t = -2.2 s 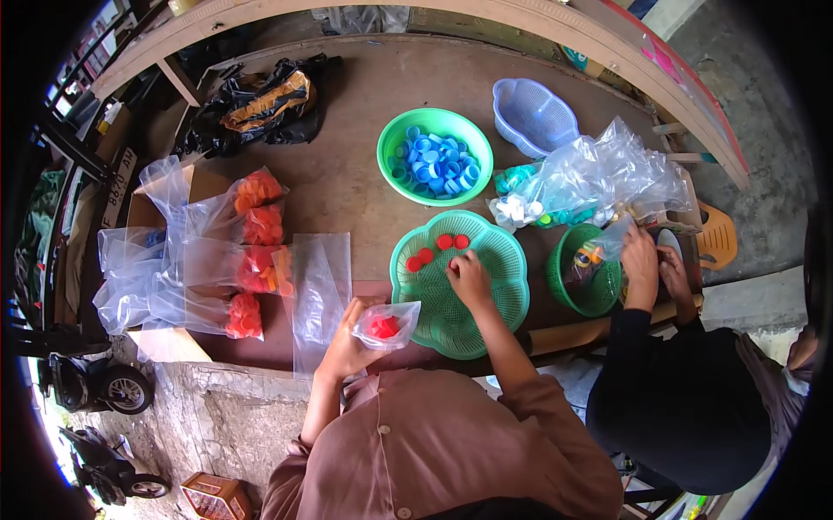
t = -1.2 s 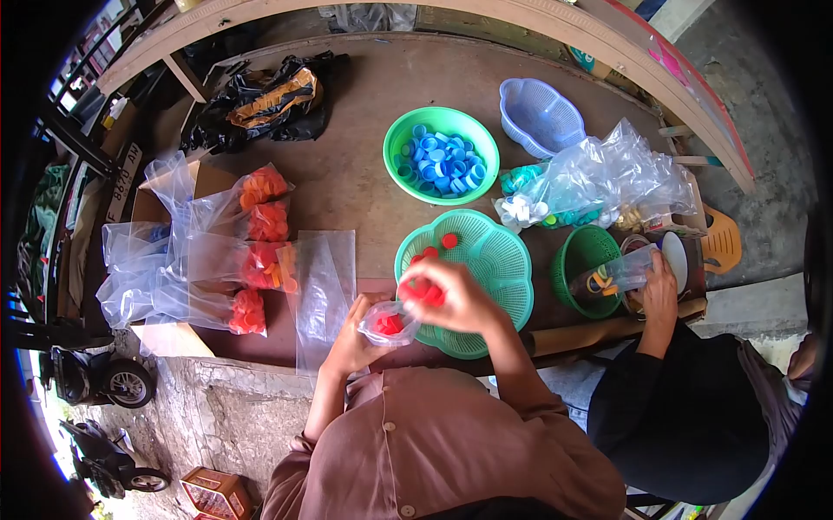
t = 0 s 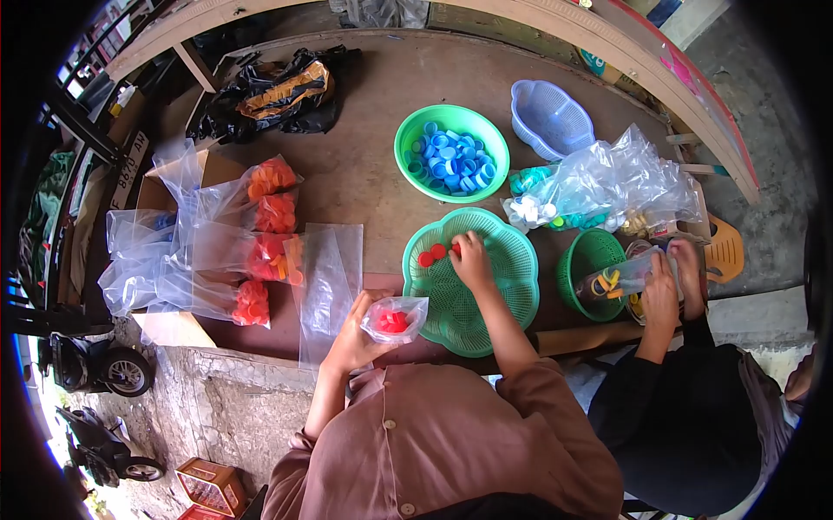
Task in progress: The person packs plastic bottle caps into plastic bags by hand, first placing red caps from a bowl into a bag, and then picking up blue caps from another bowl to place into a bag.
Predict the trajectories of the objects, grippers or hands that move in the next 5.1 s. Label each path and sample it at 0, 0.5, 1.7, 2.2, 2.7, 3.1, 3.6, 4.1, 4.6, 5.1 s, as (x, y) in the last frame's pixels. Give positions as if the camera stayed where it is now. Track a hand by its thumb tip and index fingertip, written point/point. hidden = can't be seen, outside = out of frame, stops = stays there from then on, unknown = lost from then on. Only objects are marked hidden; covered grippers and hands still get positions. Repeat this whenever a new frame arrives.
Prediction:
clear plastic bag of red caps: (394, 320) (393, 319) (396, 321) (399, 322) (398, 321) (397, 323) (391, 325) (389, 311) (406, 372) (434, 376)
red bottle cap: (437, 251) (437, 251) (437, 251) (437, 251) (443, 274) hidden hidden hidden hidden hidden
orange-red bottle cap: (456, 248) hidden (456, 253) (456, 253) (456, 253) (456, 251) (400, 325) hidden hidden hidden
left hand: (401, 342)/(390, 296) (401, 341)/(387, 295) (402, 343)/(393, 296) (404, 343)/(394, 296) (404, 343)/(393, 296) (402, 345)/(390, 298) (406, 346)/(394, 300) (407, 336)/(396, 307) (417, 364)/(422, 354) (437, 380)/(432, 369)
right hand: (452, 250)/(456, 239) (437, 256)/(446, 245) (437, 287)/(434, 275) (450, 284)/(449, 286) (442, 287)/(444, 272) (453, 262)/(457, 246) (405, 329)/(407, 315) (416, 304)/(410, 283) (448, 307)/(466, 278) (471, 350)/(487, 316)

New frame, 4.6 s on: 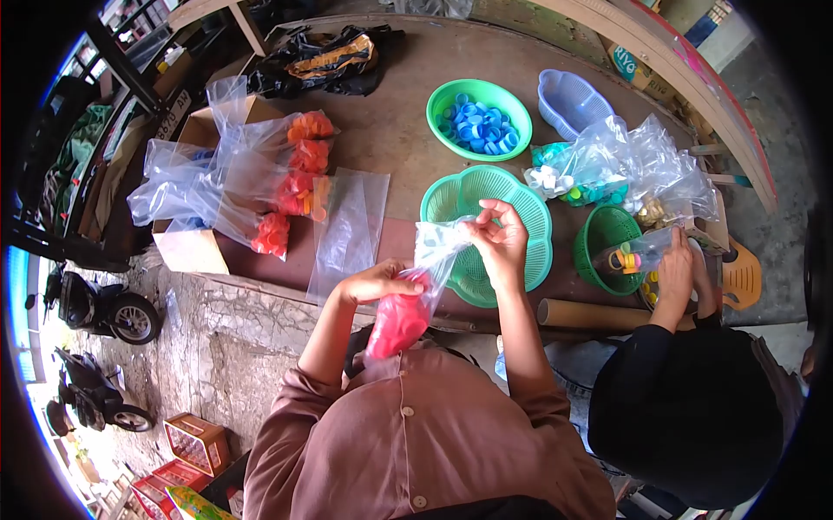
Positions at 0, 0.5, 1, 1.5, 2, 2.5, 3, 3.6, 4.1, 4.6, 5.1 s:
clear plastic bag of red caps: (411, 294) (440, 290) (365, 281) (340, 305) (326, 300) (320, 286) (310, 233) (324, 257) (312, 106) (310, 125) (310, 125)
left hand: (423, 289)/(431, 284) (441, 300)/(438, 294) (344, 287)/(341, 275) (340, 313)/(344, 300) (323, 322)/(336, 313) (308, 294)/(315, 284) (296, 257)/(302, 248) (295, 278)/(302, 273) (321, 106)/(327, 107) (276, 146)/(263, 140) (327, 296)/(304, 272)
right hand: (460, 228)/(479, 202) (478, 261)/(495, 224) (381, 307)/(359, 251) (366, 308)/(380, 267) (365, 229)/(388, 215) (364, 238)/(358, 229) (367, 202)/(390, 144) (408, 220)/(415, 170) (446, 249)/(463, 221) (452, 272)/(468, 250) (532, 286)/(551, 269)

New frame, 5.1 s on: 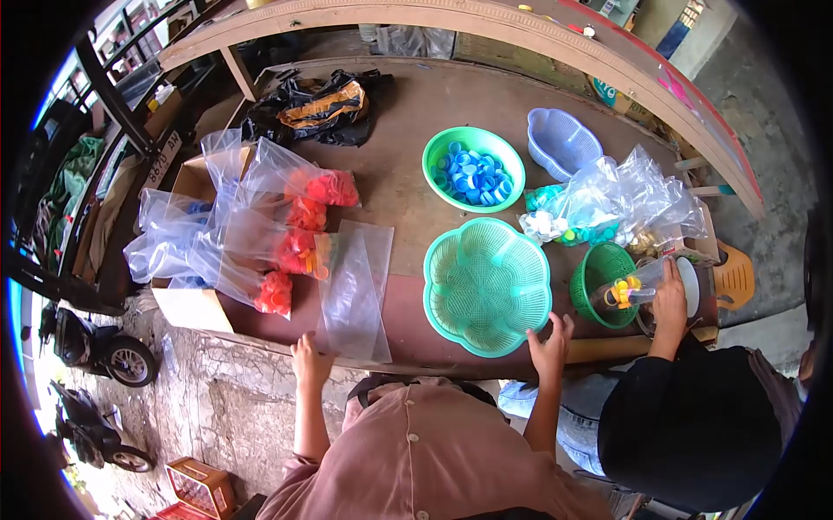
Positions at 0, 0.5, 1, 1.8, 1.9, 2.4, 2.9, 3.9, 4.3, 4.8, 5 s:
clear plastic bag: (355, 290) (349, 299) (444, 328) (463, 308) (464, 309) (481, 315) (473, 309) (444, 286) (470, 278) stops
left hand: (335, 353)/(310, 331) (330, 306)/(330, 307) (505, 335)/(490, 318) (482, 319)/(485, 313) (483, 314)/(486, 313) (462, 298)/(478, 300) (446, 305)/(476, 289) (428, 297)/(452, 284) (457, 306)/(458, 281) (468, 304)/(458, 278) (449, 296)/(446, 277)
right hand: (534, 331)/(551, 314) (513, 332)/(529, 311) (486, 348)/(494, 324) (511, 338)/(508, 328) (509, 338)/(508, 330) (500, 309)/(492, 322) (518, 310)/(505, 297) (510, 296)/(507, 276) (522, 287)/(522, 280) (494, 312)/(493, 302) (510, 303)/(521, 302)

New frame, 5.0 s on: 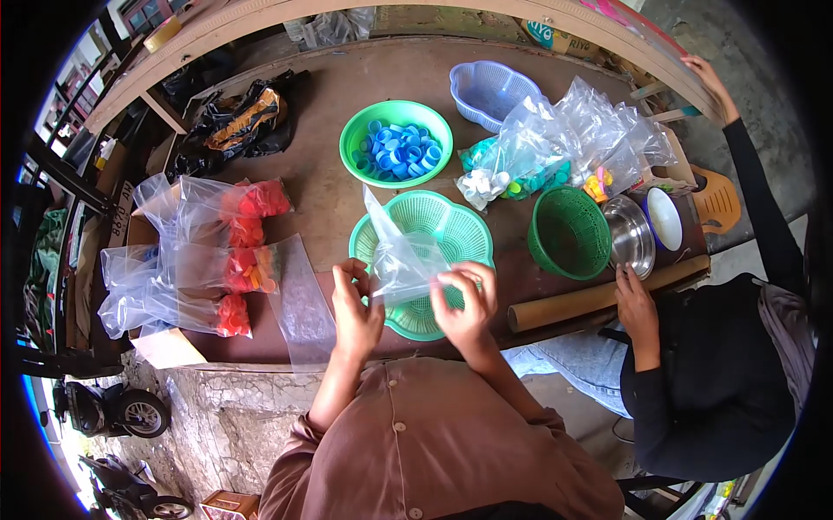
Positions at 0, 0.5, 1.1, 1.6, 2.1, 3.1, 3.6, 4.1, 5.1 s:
mint green scalloped colander: (422, 264) (422, 264) (418, 266) (444, 258) (438, 107) (496, 91) stops
green bowl of blue caps: (396, 144) (396, 144) (396, 144) (396, 144) (396, 144) (396, 146) (450, 240) (474, 241) (474, 241)
clear plastic bag: (401, 256) (391, 263) (241, 315) (269, 350) (269, 331) (273, 327) (309, 308) (378, 292) (431, 308)
left hand: (372, 286)/(361, 268) (375, 282)/(361, 275) (206, 335)/(202, 320) (252, 339)/(250, 321) (241, 321)/(239, 302) (264, 320)/(265, 302) (270, 301)/(269, 287) (351, 279)/(348, 272) (434, 340)/(413, 308)
right hand: (437, 281)/(445, 279) (411, 297)/(415, 279) (470, 291)/(477, 278) (510, 299)/(511, 282) (466, 144)/(462, 141) (417, 175)/(426, 179) (483, 281)/(487, 272) (494, 283)/(501, 267) (453, 314)/(469, 257)

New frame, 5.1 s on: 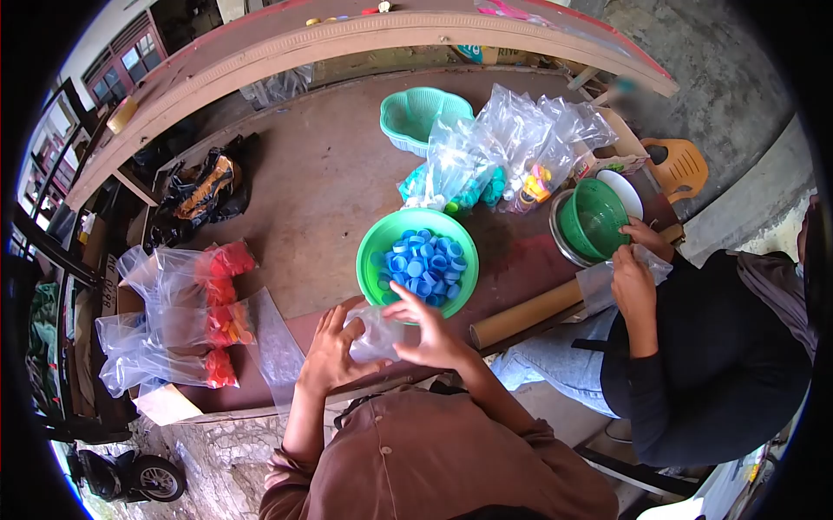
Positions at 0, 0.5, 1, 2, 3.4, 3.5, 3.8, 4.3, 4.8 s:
green bowl of blue caps: (418, 264) (423, 267) (499, 249) stops
clear plastic bag: (374, 333) (344, 346) (350, 350) (331, 355) (213, 471) (215, 480) (220, 493) (214, 485) (211, 483)
dark blue bottle cap: hidden hidden hidden (520, 254) (145, 334) (116, 349) hidden hidden hidden
left hand: (383, 361)/(358, 335) (362, 362)/(327, 326) (366, 365)/(321, 324) (345, 370)/(308, 329) (233, 469)/(204, 480) (231, 477)/(207, 490) (235, 489)/(213, 502) (230, 483)/(208, 496) (227, 480)/(204, 494)
right hand: (397, 336)/(399, 281) (470, 272)/(475, 272) (545, 253)/(551, 248) (512, 255)/(520, 244) (146, 339)/(142, 328) (114, 347)/(115, 345) (109, 374)/(118, 370) (124, 374)/(132, 354) (113, 376)/(109, 365)

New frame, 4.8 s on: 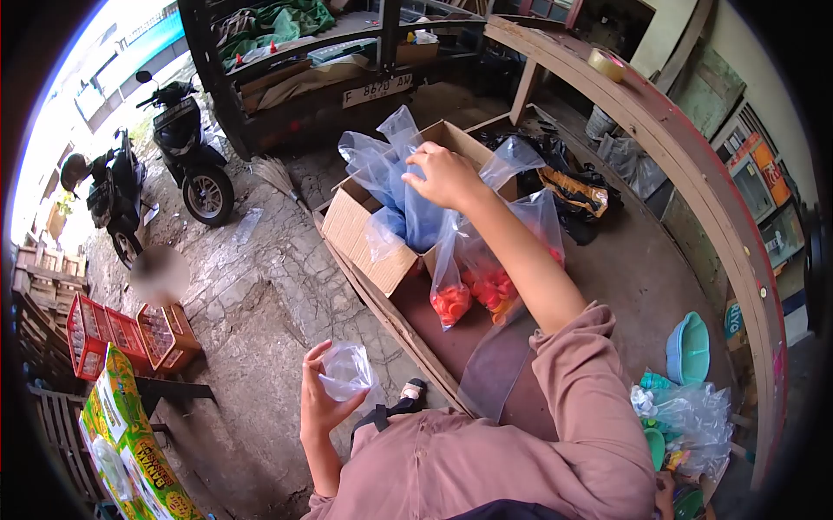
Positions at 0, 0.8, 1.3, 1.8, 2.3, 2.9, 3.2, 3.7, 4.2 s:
clear plastic bag: (348, 370) (586, 441) (609, 479) (611, 465) (611, 458) (621, 463) stops
teal blue bottle cap: hidden hidden hidden hidden hidden hidden hidden (613, 476) (638, 472)
left hand: (366, 388)/(325, 366) (563, 456)/(592, 438) (589, 490)/(618, 466) (596, 472)/(621, 457) (595, 471)/(623, 447) (604, 470)/(628, 455) (608, 472)/(636, 455) (603, 470)/(628, 457) (606, 473)/(629, 456)
right hand: (407, 180)/(411, 165) (577, 449)/(591, 440) (603, 487)/(626, 469) (620, 475)/(624, 478) (632, 477)/(632, 473) (619, 471)/(631, 461) (630, 471)/(640, 463) (609, 476)/(614, 473) (638, 473)/(644, 472)

